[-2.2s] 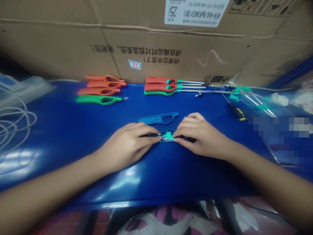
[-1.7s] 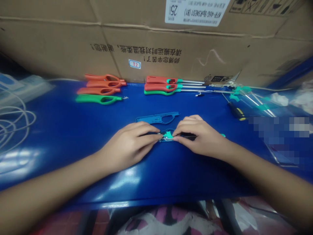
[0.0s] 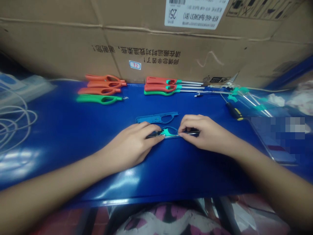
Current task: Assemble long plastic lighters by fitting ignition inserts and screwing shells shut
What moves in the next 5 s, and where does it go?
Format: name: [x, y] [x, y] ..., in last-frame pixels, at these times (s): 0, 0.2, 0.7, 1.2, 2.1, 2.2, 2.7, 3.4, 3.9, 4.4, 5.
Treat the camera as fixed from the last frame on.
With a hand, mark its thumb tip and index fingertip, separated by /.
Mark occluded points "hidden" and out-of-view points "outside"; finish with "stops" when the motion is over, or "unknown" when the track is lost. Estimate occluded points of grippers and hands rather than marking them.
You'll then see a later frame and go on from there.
blue long lighter body with teal insert and metal tube: [166, 134] [167, 134] [164, 134] [162, 135] [162, 137] [162, 137] [161, 137] [163, 130] [164, 123] [162, 131] [161, 139]
blue lighter shell cover: [157, 118] [157, 118] [160, 119] [162, 122] [160, 133] [160, 133] [160, 134] [162, 128] [162, 121] [160, 128] [160, 138]
left hand: [156, 142]/[166, 138] [155, 142]/[166, 138] [151, 139]/[156, 136] [148, 130]/[157, 119] [150, 142]/[154, 132] [150, 142]/[154, 132] [149, 142]/[153, 133] [151, 135]/[154, 129] [150, 129]/[151, 124] [158, 136]/[161, 126] [158, 147]/[162, 139]
right hand: [182, 134]/[180, 136] [182, 134]/[179, 135] [185, 124]/[173, 122] [182, 117]/[183, 117] [170, 139]/[167, 128] [170, 139]/[167, 129] [171, 139]/[168, 128] [176, 131]/[176, 127] [182, 124]/[184, 121] [173, 137]/[167, 125] [172, 143]/[166, 135]

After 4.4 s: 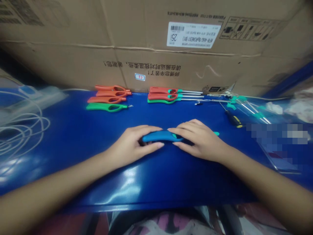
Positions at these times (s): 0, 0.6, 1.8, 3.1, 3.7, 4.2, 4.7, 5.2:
blue long lighter body with teal insert and metal tube: [164, 138] [163, 145] [156, 125] [158, 128] [160, 137] [161, 140] [162, 142] [165, 134]
blue lighter shell cover: [163, 135] [162, 144] [155, 124] [157, 128] [159, 137] [160, 139] [161, 141] [164, 134]
left hand: [161, 142]/[163, 132] [160, 153]/[165, 145] [146, 132]/[151, 126] [146, 134]/[153, 127] [156, 144]/[158, 143] [160, 146]/[151, 152] [157, 147]/[162, 143] [154, 140]/[158, 131]
right hand: [175, 144]/[169, 132] [174, 149]/[168, 142] [192, 124]/[190, 118] [191, 131]/[188, 124] [181, 138]/[177, 135] [184, 140]/[178, 139] [179, 141]/[177, 141] [186, 134]/[188, 132]

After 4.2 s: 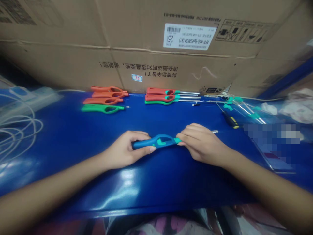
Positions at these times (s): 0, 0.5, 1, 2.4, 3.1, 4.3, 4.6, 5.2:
blue long lighter body with teal insert and metal tube: [158, 142] [160, 144] [163, 136] stops
blue lighter shell cover: [157, 141] [159, 143] [161, 136] stops
black and yellow screwdriver: [229, 119] [229, 119] [229, 119] [239, 105] [199, 126] [190, 127] [185, 132] [186, 132]
tiny silver screw: hidden hidden hidden hidden hidden [151, 131] [152, 138] [152, 138]
left hand: [157, 148]/[148, 155] [154, 150]/[159, 145] [151, 142]/[155, 132] [124, 110]/[125, 108] [124, 111]/[125, 109] [151, 129]/[149, 124] [153, 136]/[152, 129] [154, 142]/[153, 130]
right hand: [181, 142]/[176, 141] [177, 142]/[174, 143] [183, 135]/[186, 134] [228, 103]/[232, 108] [192, 126]/[198, 129] [190, 123]/[192, 131] [187, 129]/[189, 136] [187, 129]/[189, 136]

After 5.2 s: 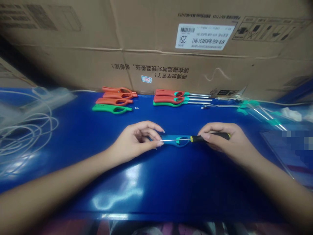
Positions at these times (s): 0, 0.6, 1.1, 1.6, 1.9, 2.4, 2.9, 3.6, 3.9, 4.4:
blue long lighter body with teal insert and metal tube: [173, 140] [173, 140] [173, 140] [173, 140] [173, 140] [173, 140] [173, 140] [182, 149] [183, 153] [183, 153]
blue lighter shell cover: [170, 140] [170, 140] [170, 140] [170, 140] [170, 140] [170, 140] [171, 140] [178, 150] [180, 154] [180, 154]
black and yellow screwdriver: [202, 138] [201, 140] [203, 142] [203, 144] [203, 144] [193, 133] [202, 128] [210, 123] [203, 130] [197, 132]
tiny silver screw: [161, 141] [161, 144] [162, 146] [161, 148] [161, 151] [165, 162] [164, 157] [166, 154] [164, 160] [164, 161]
left hand: [164, 145]/[162, 133] [161, 146]/[165, 136] [161, 148]/[167, 139] [162, 149]/[168, 142] [160, 153]/[170, 145] [167, 164]/[172, 150] [164, 144]/[166, 140] [169, 161]/[172, 147] [173, 168]/[175, 149] [174, 168]/[175, 149]
right hand: [199, 134]/[200, 141] [198, 137]/[199, 143] [200, 140]/[200, 146] [198, 142]/[199, 146] [197, 148]/[201, 140] [186, 141]/[199, 114] [195, 134]/[207, 104] [199, 131]/[216, 97] [192, 142]/[207, 106] [189, 142]/[200, 109]

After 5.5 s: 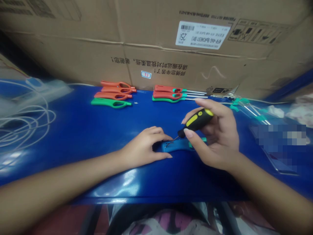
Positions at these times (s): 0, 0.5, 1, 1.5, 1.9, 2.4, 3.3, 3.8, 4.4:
blue long lighter body with teal insert and metal tube: [181, 145] [181, 145] [181, 144] [188, 143] stops
blue lighter shell cover: [178, 145] [178, 145] [179, 144] [186, 143] stops
black and yellow screwdriver: [194, 123] [193, 124] [192, 124] [198, 118] [200, 117] [202, 117] [201, 119] [201, 123] [198, 121]
left hand: [173, 158]/[174, 141] [173, 157]/[174, 141] [174, 156]/[175, 143] [182, 153]/[182, 139] [179, 151]/[184, 139] stops
right hand: [186, 133]/[196, 102] [186, 134]/[195, 102] [180, 133]/[184, 108] [190, 124]/[191, 97] [197, 122]/[197, 93] [198, 121]/[195, 101] [212, 116]/[195, 99] [201, 128]/[195, 110] [206, 121]/[193, 104]

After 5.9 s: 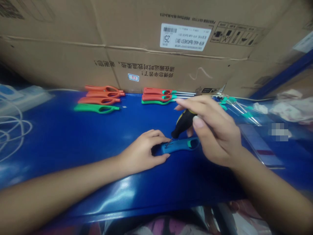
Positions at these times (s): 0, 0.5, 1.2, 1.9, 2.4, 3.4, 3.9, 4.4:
black and yellow screwdriver: [183, 123] [186, 127] [186, 129] [186, 131] [181, 127] [180, 126] [182, 130] [180, 129]
right hand: [192, 123]/[175, 105] [181, 131]/[176, 114] [181, 132]/[177, 118] [179, 135]/[173, 116] [188, 128]/[170, 114] [188, 127]/[171, 106] [175, 138]/[171, 120] [183, 132]/[169, 113]

